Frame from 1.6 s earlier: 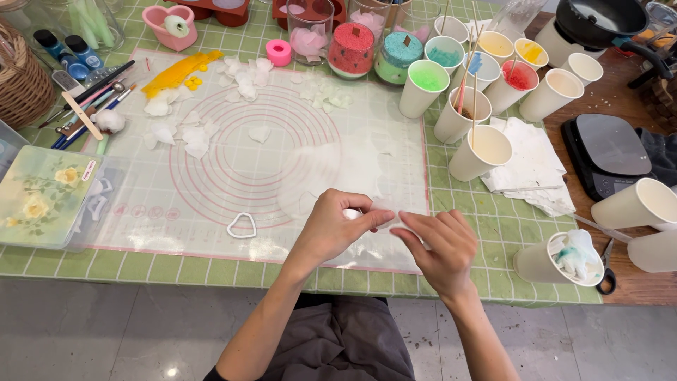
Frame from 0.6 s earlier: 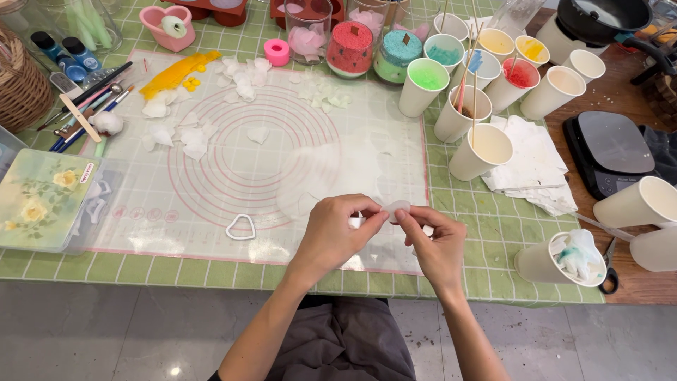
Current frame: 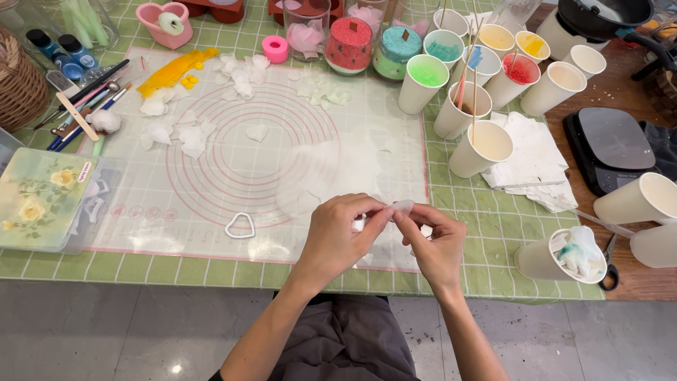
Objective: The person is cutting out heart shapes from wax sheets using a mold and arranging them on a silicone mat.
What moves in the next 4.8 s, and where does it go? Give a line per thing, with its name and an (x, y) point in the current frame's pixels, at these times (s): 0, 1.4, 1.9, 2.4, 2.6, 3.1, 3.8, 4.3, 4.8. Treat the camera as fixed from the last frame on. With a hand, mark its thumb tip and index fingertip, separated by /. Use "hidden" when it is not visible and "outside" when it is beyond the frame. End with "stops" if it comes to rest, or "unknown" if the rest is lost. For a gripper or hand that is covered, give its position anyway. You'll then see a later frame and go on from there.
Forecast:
white heart-shaped cutter: (240, 225) (240, 225) (240, 225) (240, 225) (237, 231) (330, 198) (356, 140) stops
white convex petal mold half: (359, 224) hidden hidden (229, 192) (225, 185) stops
white concave petal mold half: (425, 231) (455, 215) (449, 216) (448, 221) (453, 225) (411, 238) hidden hidden hidden
translucent wax heart petal: (402, 207) (225, 144) (224, 138) stops
left hand: (387, 213)/(386, 212) (223, 137)/(216, 141) (223, 130)/(204, 132) (231, 203)/(224, 190) (246, 247)/(231, 218) (328, 216)/(334, 181) (357, 152)/(361, 119) (358, 153)/(360, 123) (337, 147)/(343, 143)
right hand: (398, 215)/(399, 208) (461, 214)/(458, 190) (453, 216)/(450, 197) (452, 219)/(448, 198) (465, 217)/(455, 202) (404, 214)/(399, 213) (370, 149)/(370, 134) (360, 151)/(364, 133) (357, 150)/(364, 135)

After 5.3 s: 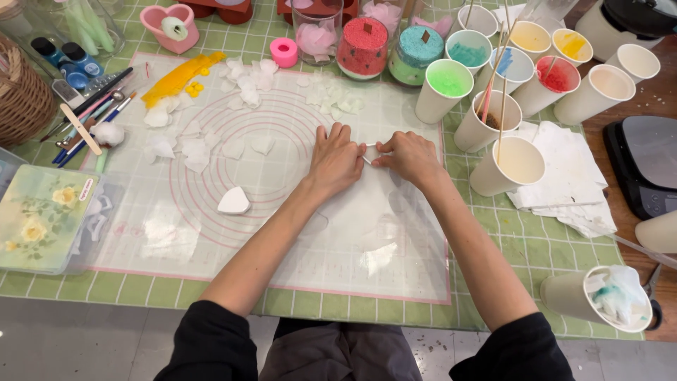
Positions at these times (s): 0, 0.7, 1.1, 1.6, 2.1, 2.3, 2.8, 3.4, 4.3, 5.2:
white heart-shaped cutter: (369, 155) (368, 152) (374, 158) (377, 155) (377, 154) (378, 154) (371, 144) (351, 128) (343, 130) (343, 130)
left hand: (361, 156)/(353, 158) (353, 155)/(360, 150) (371, 169)/(361, 150) (371, 168)/(370, 152) (372, 168)/(374, 147) (373, 166)/(372, 147) (374, 142)/(373, 137) (347, 139)/(349, 134) (374, 148)/(374, 139) (371, 151)/(376, 149)
right hand: (374, 165)/(382, 149) (374, 164)/(380, 150) (391, 157)/(400, 138) (405, 211)/(430, 168) (412, 248)/(429, 164) (412, 250)/(428, 165) (412, 249)/(428, 168) (413, 246)/(428, 168) stops

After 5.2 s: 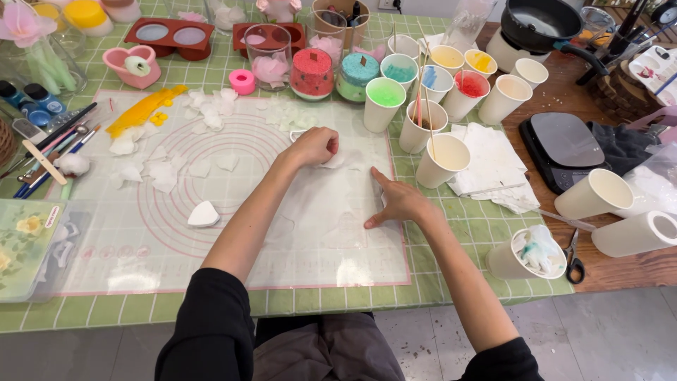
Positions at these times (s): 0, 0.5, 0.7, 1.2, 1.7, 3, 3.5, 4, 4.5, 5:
white convex petal mold half: (203, 215) (203, 215) (203, 215) (203, 215) (203, 215) (205, 216) (332, 219) (342, 214) (345, 225) (342, 226)
white concave petal mold half: (383, 199) (392, 176) (369, 192) (359, 205) (361, 208) (336, 211) (350, 200) (351, 202) (350, 213) (346, 215)
translucent wax heart petal: (333, 162) (338, 146) (357, 185) (357, 205) (359, 208) (336, 211) (351, 203) hidden hidden hidden
left hand: (327, 155)/(331, 153) (337, 142)/(336, 126) (361, 186)/(365, 167) (355, 198)/(365, 169) (351, 198)/(362, 171) (206, 231)/(211, 204) (346, 232)/(329, 205) (353, 225)/(340, 201) (348, 245)/(326, 194) (346, 240)/(328, 198)
right hand: (371, 233)/(376, 168) (400, 176)/(390, 154) (377, 196)/(370, 170) (373, 205)/(360, 183) (370, 205)/(363, 189) (352, 207)/(341, 195) (368, 207)/(361, 191) (366, 211)/(359, 195) (358, 228)/(358, 203) (355, 235)/(357, 207)

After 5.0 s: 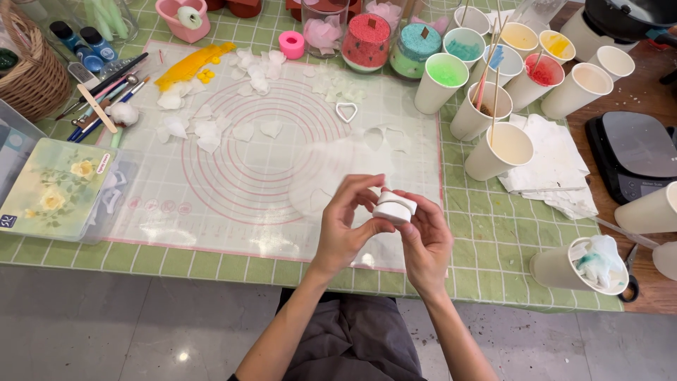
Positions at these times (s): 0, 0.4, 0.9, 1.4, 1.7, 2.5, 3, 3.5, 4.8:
white convex petal mold half: (391, 212) (387, 209) (392, 208) (399, 224) (399, 224) (398, 216) (397, 207) (388, 208) (389, 216)
white concave petal mold half: (398, 201) (399, 194) (400, 196) (404, 214) (402, 215) (401, 204) (402, 198) (394, 196) (392, 203)
left hand: (396, 227)/(383, 181) (390, 217)/(373, 203) (396, 214)/(375, 196) (398, 232)/(399, 206) (399, 227)/(394, 211) (391, 220)/(408, 199) (389, 209)/(400, 197) (401, 229)/(389, 161) (380, 217)/(390, 200)
right hand: (404, 223)/(408, 194) (400, 220)/(411, 187) (397, 221)/(409, 190) (409, 233)/(415, 208) (410, 225)/(414, 211) (387, 239)/(415, 180) (402, 212)/(408, 193) (400, 215)/(404, 192) (392, 222)/(397, 180)

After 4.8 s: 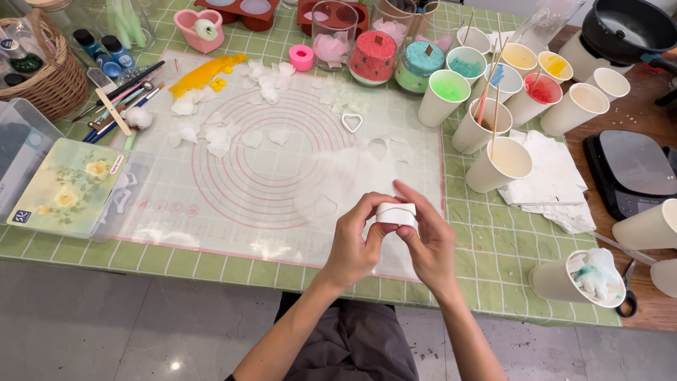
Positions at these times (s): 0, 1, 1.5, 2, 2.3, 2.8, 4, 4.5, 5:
white convex petal mold half: (396, 218) (403, 222) (406, 223) (396, 223) (403, 218) (401, 220) (394, 222) (394, 218) (354, 201)
white concave petal mold half: (397, 208) (407, 212) (409, 215) (403, 215) (407, 210) (408, 212) (407, 217) (407, 212) (422, 218)
left hand: (385, 221)/(395, 205) (390, 225)/(398, 208) (403, 230)/(405, 215) (404, 228)/(398, 214) (400, 226)/(403, 211) (395, 219)/(402, 207) (408, 240)/(406, 211) (406, 238)/(400, 212) (348, 199)/(362, 184)
right hand: (397, 226)/(402, 187) (403, 232)/(407, 197) (412, 230)/(413, 209) (402, 228)/(401, 208) (411, 224)/(408, 204) (401, 240)/(409, 196) (410, 227)/(410, 204) (410, 227)/(417, 217) (452, 222)/(432, 216)

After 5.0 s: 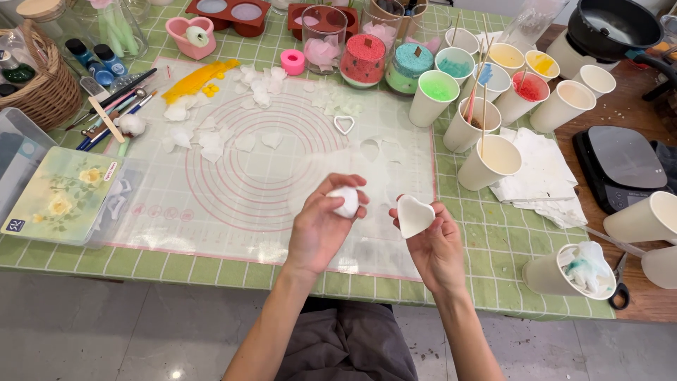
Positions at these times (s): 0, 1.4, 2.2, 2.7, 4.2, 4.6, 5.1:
white convex petal mold half: (344, 201) (338, 205) (335, 214) (339, 216) (342, 218) (338, 215) hidden
white concave petal mold half: (414, 216) (417, 212) (425, 237) (414, 247) (421, 237) (419, 239) (442, 225)
translucent wax heart petal: (414, 216) (385, 204) (379, 213) (378, 219) (386, 204) (376, 201) (298, 130)
left hand: (338, 198)/(351, 183) (370, 204)/(364, 200) (365, 210)/(368, 204) (374, 214)/(372, 212) (377, 214)/(375, 214) (367, 211)/(367, 212) (294, 129)/(289, 132)
right hand: (442, 219)/(423, 214) (437, 210)/(423, 188) (398, 226)/(395, 209) (384, 228)/(390, 221) (396, 215)/(395, 214) (394, 219)/(395, 207) (439, 221)/(440, 198)

